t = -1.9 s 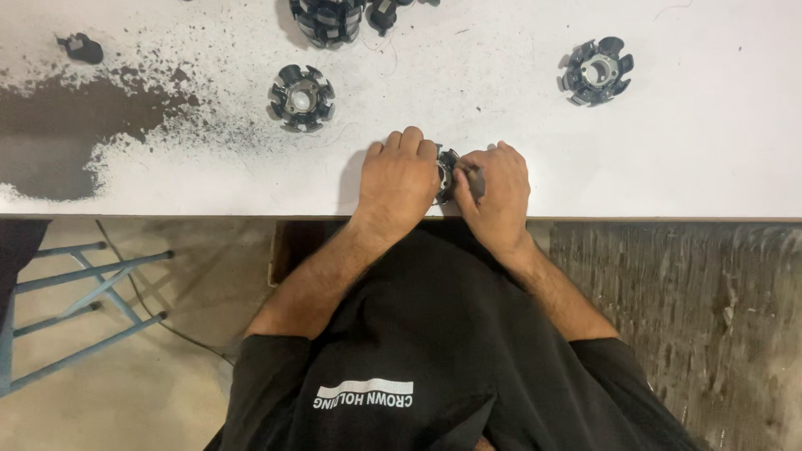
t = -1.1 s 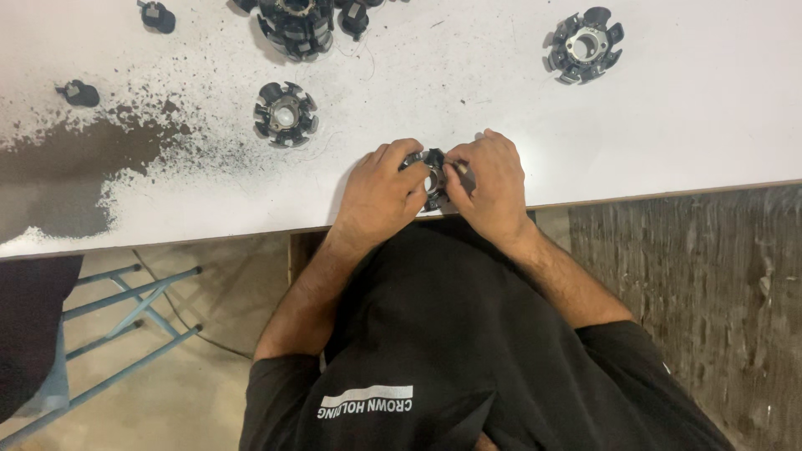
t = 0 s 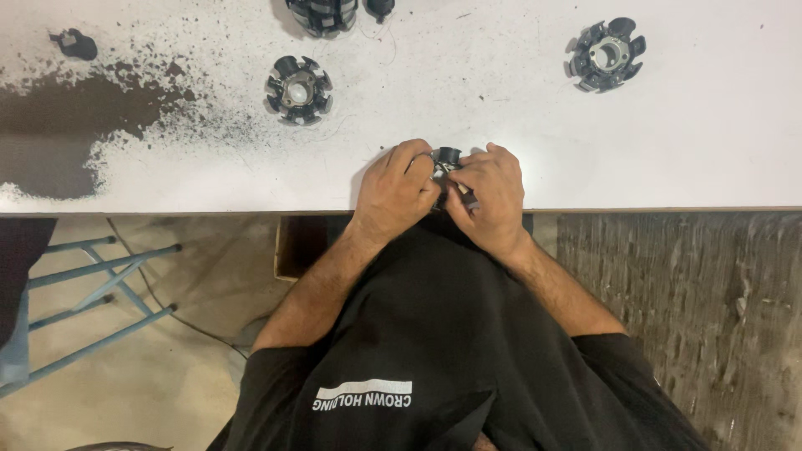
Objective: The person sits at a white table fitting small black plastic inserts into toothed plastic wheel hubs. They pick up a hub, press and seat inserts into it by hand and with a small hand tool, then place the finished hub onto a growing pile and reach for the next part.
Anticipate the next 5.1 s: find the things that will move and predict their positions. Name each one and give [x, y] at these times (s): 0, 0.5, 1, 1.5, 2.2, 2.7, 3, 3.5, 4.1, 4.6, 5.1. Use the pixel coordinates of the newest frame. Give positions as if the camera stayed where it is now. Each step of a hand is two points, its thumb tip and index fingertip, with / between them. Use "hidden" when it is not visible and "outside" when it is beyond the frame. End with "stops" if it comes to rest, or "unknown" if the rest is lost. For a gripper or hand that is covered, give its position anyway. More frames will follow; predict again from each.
black toothed hub with metal centre: [441, 177] [466, 158] [557, 116] stops
black toothed hub with metal centre: [298, 90] [298, 90] [368, 129] [434, 178] [435, 180] [433, 179] [433, 179] [437, 177] [443, 176] [441, 176] [432, 179]
small blade tool with taped handle: [460, 187] [486, 167] [507, 173] [481, 185] [480, 184] [471, 197] [468, 196] [473, 194] [462, 189] [483, 173] [478, 179]
left hand: [422, 179]/[422, 171] [379, 161]/[363, 145] [387, 167]/[337, 81] [459, 204]/[443, 184] [444, 207]/[450, 184] [441, 185]/[438, 174] [437, 189]/[436, 178] [443, 178]/[436, 174] [436, 176]/[431, 171] [434, 177]/[421, 161] [436, 178]/[432, 159]
right hand: [451, 188]/[456, 178] [470, 160]/[475, 151] [502, 174]/[515, 168] [473, 186]/[483, 175] [474, 186]/[484, 174] [463, 196]/[469, 184] [462, 194]/[466, 185] [464, 193]/[471, 184] [458, 189]/[458, 182] [476, 173]/[486, 165] [466, 176]/[479, 168]

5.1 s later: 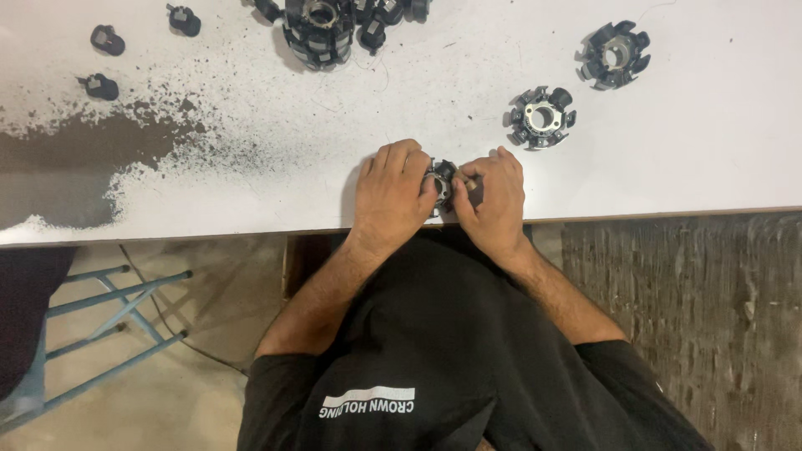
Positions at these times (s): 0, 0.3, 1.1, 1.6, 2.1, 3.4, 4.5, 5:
black toothed hub with metal centre: [434, 188] [435, 188] [434, 193] [435, 193] [437, 191] [532, 128] [529, 122] [529, 122]
black toothed hub with metal centre: [320, 20] [320, 20] [320, 20] [320, 20] [320, 20] [309, 123] [302, 108] [302, 108]
small blade tool with taped handle: [467, 183] [468, 184] [459, 197] [458, 199] [457, 201] [550, 128] [528, 116] [528, 116]
left hand: [428, 183]/[423, 166] [422, 177]/[422, 166] [424, 183]/[421, 175] [419, 189]/[420, 181] [419, 190]/[420, 181] [309, 159]/[292, 74] [294, 150]/[243, 112] [284, 145]/[245, 112]
right hand: [457, 181]/[467, 172] [459, 181]/[466, 174] [452, 197]/[455, 188] [449, 197]/[453, 189] [445, 196]/[446, 184] [543, 130]/[556, 121] unknown

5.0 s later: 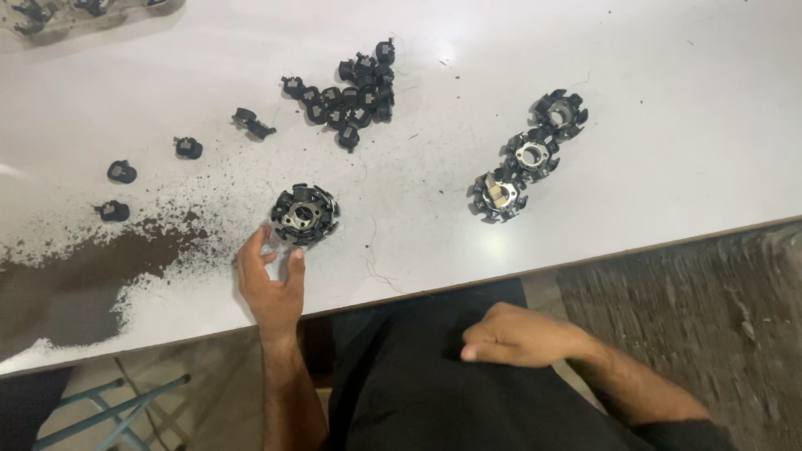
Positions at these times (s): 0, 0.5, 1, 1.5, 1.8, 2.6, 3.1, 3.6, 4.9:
black toothed hub with metal centre: [305, 215] [305, 215] [305, 215] [305, 215] [305, 215] [320, 239] [419, 266] [426, 249] [427, 253]
small blade tool with taped handle: [496, 192] [496, 192] [496, 192] [496, 192] [496, 192] [496, 192] [504, 197] [501, 219] [458, 258]
left hand: [298, 248]/[264, 226] [300, 256]/[280, 243] [304, 252]/[284, 238] [301, 244]/[281, 228] [308, 241]/[273, 226] [350, 255]/[289, 204] [436, 289]/[420, 221] [444, 265]/[425, 250] [429, 254]/[425, 245]
right hand: [469, 353]/[498, 351] [519, 338]/[530, 361] [491, 312]/[503, 332] [499, 283]/[512, 302] [506, 211]/[505, 232] [513, 332]/[509, 320] [509, 207]/[525, 201] [494, 221]/[500, 220] [451, 258]/[451, 249]

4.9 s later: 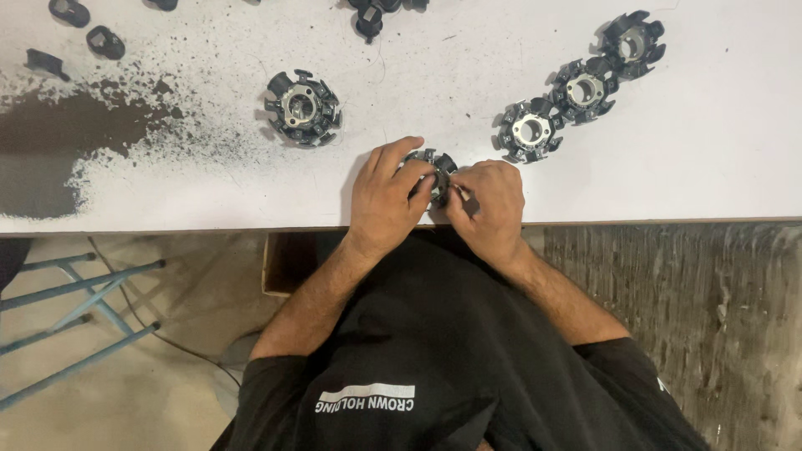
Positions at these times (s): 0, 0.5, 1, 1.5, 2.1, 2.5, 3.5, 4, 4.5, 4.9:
small blade tool with taped handle: [461, 192] [462, 188] [459, 192] [458, 190] [463, 149] [460, 184] [453, 197] stops
right hand: [454, 190]/[457, 179] [454, 187]/[457, 174] [448, 189]/[454, 179] [452, 189]/[456, 179] [463, 155]/[475, 147] [453, 184]/[462, 176] [446, 196]/[450, 184] stops

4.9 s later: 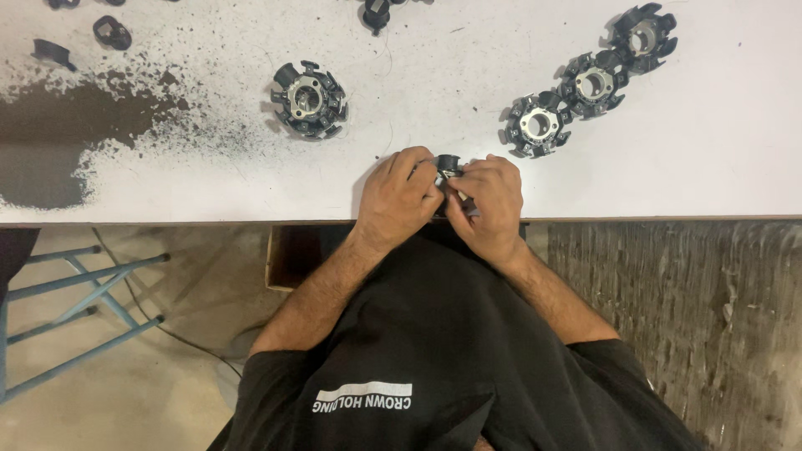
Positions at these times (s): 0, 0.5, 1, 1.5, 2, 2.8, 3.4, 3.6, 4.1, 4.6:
black toothed hub with metal centre: [442, 185] [472, 136] [479, 71] stops
black toothed hub with metal centre: [308, 98] [308, 98] [310, 98] [439, 149] [414, 196] [428, 182] stops
small blade tool with taped handle: [460, 194] [496, 141] [496, 153] [518, 157] [515, 159] [470, 181] [462, 194] stops
left hand: [430, 181]/[430, 173] [415, 176]/[413, 167] [351, 113]/[267, 40] [446, 182]/[450, 92] [405, 219]/[441, 146] [400, 202]/[393, 193] [432, 186]/[430, 173] [432, 184]/[430, 172] [437, 181]/[430, 175] [431, 183]/[424, 177]
right hand: [450, 189]/[454, 180] [487, 141]/[493, 131] [496, 161]/[501, 153] [519, 165]/[530, 158] [514, 169]/[526, 159] [459, 178]/[468, 170] [455, 194]/[462, 183] stops

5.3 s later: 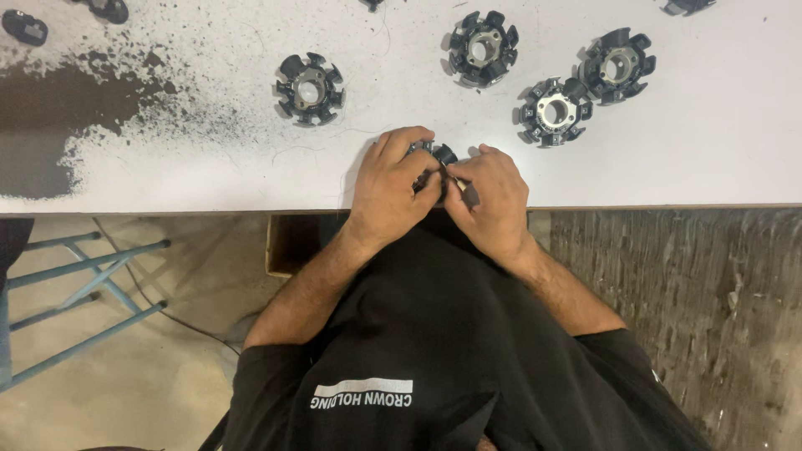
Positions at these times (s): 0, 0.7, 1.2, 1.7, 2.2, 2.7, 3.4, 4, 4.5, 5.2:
black toothed hub with metal centre: [431, 169] [430, 167] [427, 170] [431, 170] [428, 171] [426, 176] [430, 178] [430, 180] [434, 176] [495, 111]
black toothed hub with metal centre: [308, 89] [308, 89] [308, 89] [308, 89] [308, 89] [308, 89] [308, 89] [308, 89] [308, 89] [346, 98]
small blade tool with taped handle: [459, 183] [457, 183] [472, 173] [466, 169] [461, 162] [461, 168] [458, 184] [452, 187] [455, 186] [485, 149]
left hand: [434, 176]/[428, 169] [427, 169]/[421, 163] [409, 169]/[398, 155] [425, 166]/[420, 146] [421, 167]/[422, 156] [416, 165]/[417, 154] [420, 168]/[420, 156] [415, 177]/[414, 166] [417, 172]/[416, 164] [386, 119]/[323, 51]
right hand: [451, 181]/[456, 171] [450, 182]/[451, 171] [463, 172]/[468, 163] [456, 170]/[462, 159] [454, 166]/[457, 153] [452, 169]/[456, 158] [447, 184]/[452, 173] [444, 185]/[447, 177] [447, 180]/[447, 173] [481, 149]/[484, 142]

